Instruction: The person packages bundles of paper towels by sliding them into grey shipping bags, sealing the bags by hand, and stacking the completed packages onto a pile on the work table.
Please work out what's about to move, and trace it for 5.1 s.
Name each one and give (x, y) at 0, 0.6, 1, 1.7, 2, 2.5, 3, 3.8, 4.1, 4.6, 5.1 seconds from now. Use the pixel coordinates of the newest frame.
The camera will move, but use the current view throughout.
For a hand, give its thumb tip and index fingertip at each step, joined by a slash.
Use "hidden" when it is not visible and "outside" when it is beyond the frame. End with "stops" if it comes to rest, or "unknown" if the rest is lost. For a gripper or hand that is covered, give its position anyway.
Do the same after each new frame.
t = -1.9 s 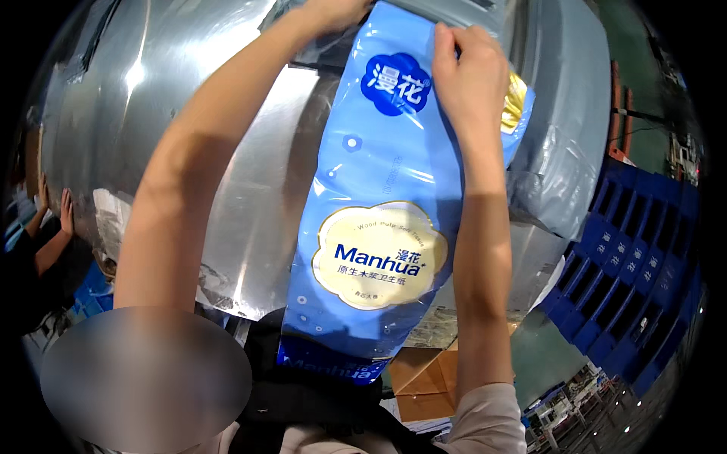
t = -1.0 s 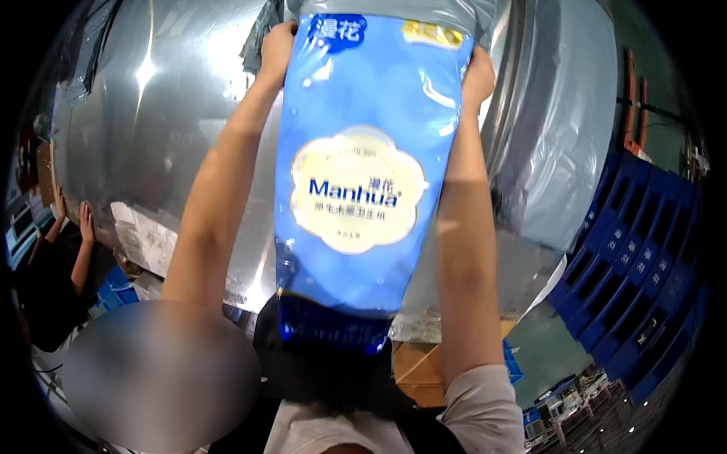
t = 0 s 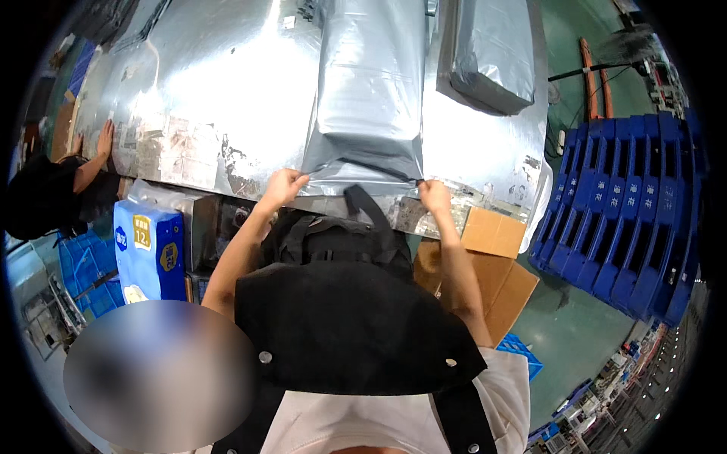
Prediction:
grey shipping bag: (369, 85) (366, 127) (367, 147) (357, 141) (363, 124) (365, 111) (372, 88) (506, 64) (512, 40) (508, 12) (506, 5)
left hand: (307, 175)/(301, 180) (308, 189)/(296, 197) (310, 178)/(305, 187) (270, 181)/(263, 171) (307, 164)/(326, 154) (295, 113)/(306, 106) (334, 41)/(324, 55) (467, 11)/(452, 11) (499, 68)/(468, 10) (479, 36)/(463, 41) (277, 275)/(274, 270)
right hand: (420, 183)/(422, 188) (351, 161)/(362, 162) (347, 191)/(349, 185) (436, 253)/(438, 250) (417, 166)/(406, 161) (433, 122)/(430, 119) (416, 56)/(418, 57) (575, 87)/(552, 76) (511, 68)/(551, 60) (552, 63)/(548, 63) (411, 192)/(412, 189)

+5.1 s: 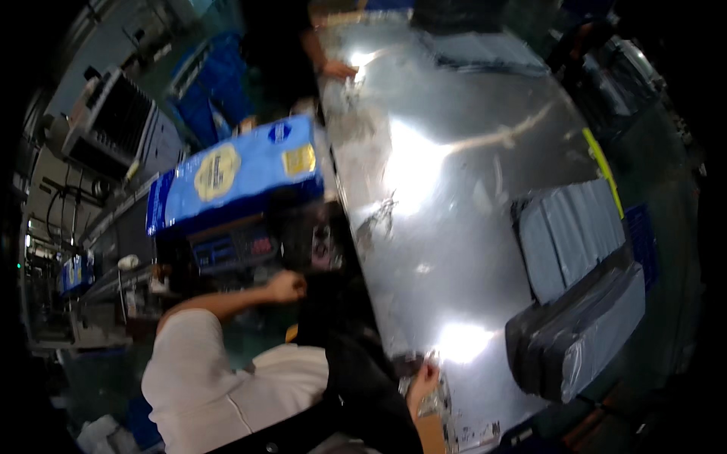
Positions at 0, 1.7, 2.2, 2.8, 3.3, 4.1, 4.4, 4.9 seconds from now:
blue Manhua paper pack: (233, 176) (452, 153) (453, 199) (484, 246) (513, 285) (501, 278) (502, 278) (491, 283)
left hand: (302, 294)/(304, 289) (367, 197)/(371, 177) (367, 252)/(362, 249) (447, 227)/(452, 238) (504, 245)/(506, 240) (560, 227)/(557, 224) (541, 216)/(545, 215) (526, 217)/(521, 214)
right hand: (424, 365)/(426, 364) (390, 314)/(394, 313) (453, 270)/(453, 266) (434, 342)/(481, 329) (567, 274)/(585, 281) (561, 244)/(568, 248) (574, 280)/(588, 279) (555, 289)/(553, 291)

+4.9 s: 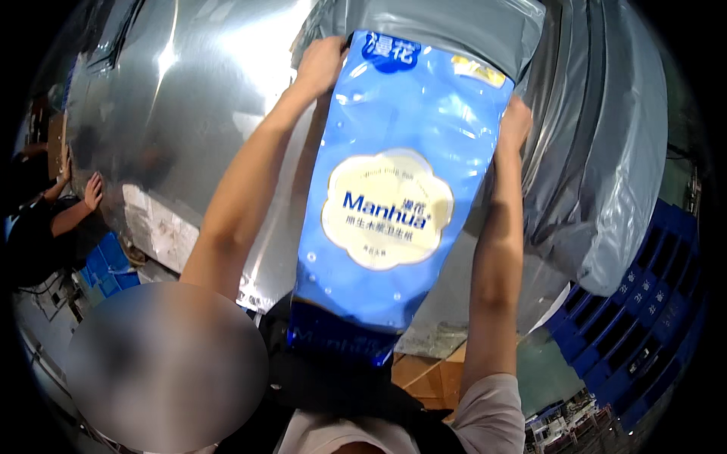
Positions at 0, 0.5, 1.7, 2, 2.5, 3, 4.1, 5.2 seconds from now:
blue Manhua paper pack: (392, 199) (340, 320) hidden hidden hidden hidden hidden hidden
grey shipping bag: (437, 25) (370, 233) (373, 247) (355, 267) (364, 262) (363, 257) (375, 200) (606, 126)
left hand: (349, 51)/(342, 53) (288, 291)/(289, 274) (300, 287)/(292, 286) (296, 294)/(288, 287) (295, 275)/(290, 271) (286, 284)/(282, 277) (307, 226)/(317, 213) (646, 216)/(614, 152)
right hand: (502, 98)/(501, 100) (404, 310)/(406, 306) (384, 276)/(399, 259) (393, 321)/(396, 318) (337, 297)/(342, 294) (431, 369)/(434, 360) (437, 259)/(433, 253) (661, 247)/(651, 219)

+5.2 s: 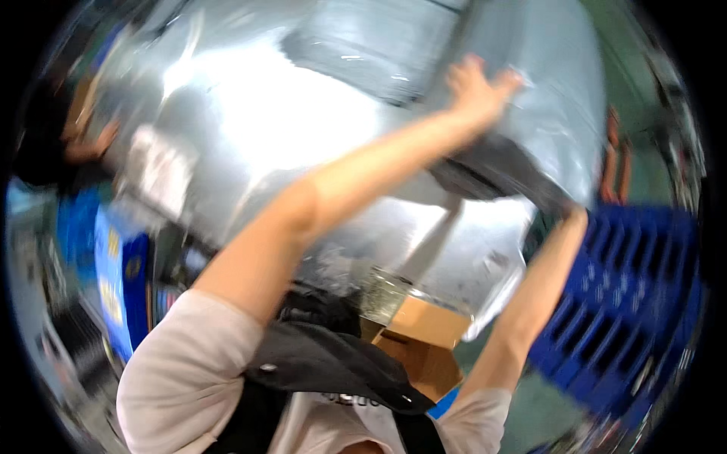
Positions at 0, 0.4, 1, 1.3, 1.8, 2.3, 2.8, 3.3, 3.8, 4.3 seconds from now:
grey shipping bag: (534, 102) (584, 124) stops
blue Manhua paper pack: (123, 278) (123, 278) (170, 261) (166, 221) (206, 110) (207, 140) (216, 177) (333, 143) (339, 119) (332, 126)
grey shipping bag: (375, 43) (375, 43) (375, 43) (375, 43) (375, 43) (375, 43) (375, 43) (375, 43) (392, 6) outside
left hand: (515, 79)/(481, 61) (130, 223)/(123, 223) (129, 347)/(140, 355) (117, 304)/(126, 301) (162, 188)/(151, 172) (185, 225)/(183, 223) (179, 162)/(212, 158) (275, 128)/(274, 117) (342, 35)/(348, 34) (346, 14)/(346, 13)
right hand: (597, 160)/(581, 147) (478, 257)/(468, 255) (292, 170)/(302, 168) (264, 197)/(268, 197) (335, 242)/(337, 238) (264, 192)/(279, 189) (221, 253)/(260, 195) (376, 184)/(395, 191) (375, 25)/(386, 34) (404, 29)/(418, 15)

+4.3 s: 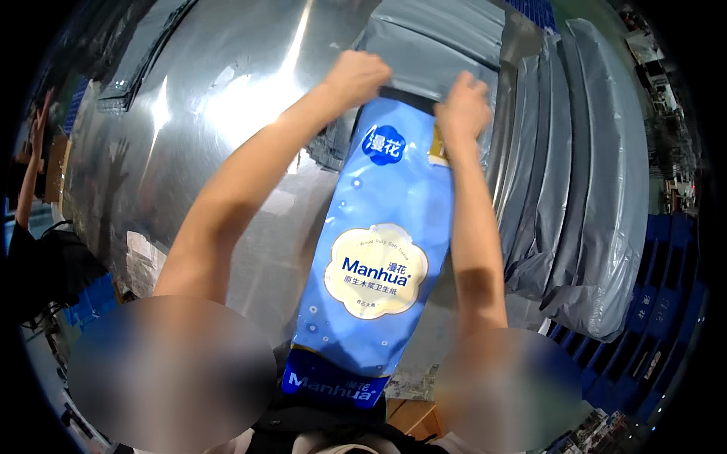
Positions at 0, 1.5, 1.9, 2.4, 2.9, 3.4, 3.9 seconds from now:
grey shipping bag: (432, 57) (382, 283) (372, 318) (357, 329) (364, 332) (370, 327) (374, 316)
left hand: (370, 84)/(368, 82) (305, 352)/(300, 358) (300, 358)/(298, 362) (308, 355)/(302, 350) (294, 347)/(297, 346) (304, 349)/(305, 347) (284, 354)/(287, 351)
right hand: (444, 105)/(463, 88) (406, 359)/(411, 359) (353, 357)/(360, 342) (344, 364)/(346, 359) (359, 383)/(362, 380) (340, 359)/(343, 354) (432, 417)/(432, 407)

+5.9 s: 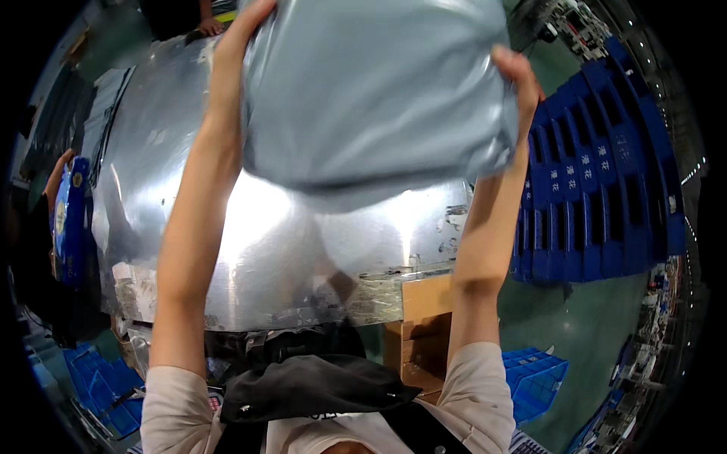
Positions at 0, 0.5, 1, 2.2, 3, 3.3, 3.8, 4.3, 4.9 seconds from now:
grey shipping bag: (375, 91) (429, 52) hidden hidden (102, 266) stops
blue Manhua paper pack: hidden hidden hidden hidden (152, 415) (152, 415) (152, 415) (192, 389) (142, 318)
left hand: (258, 13)/(283, 23) (392, 12)/(351, 0) (299, 158)/(296, 150) (285, 358)/(288, 354) (246, 384)/(248, 372) (252, 360)/(258, 355) (224, 392)/(230, 379) outside (158, 403)/(158, 394)
right hand: (491, 54)/(471, 46) (535, 66)/(507, 55) (400, 217)/(399, 199) (301, 353)/(294, 344) (251, 337)/(252, 335) (224, 353)/(229, 349) (226, 366)/(222, 356) (234, 347)/(229, 337) (219, 348)/(220, 337)

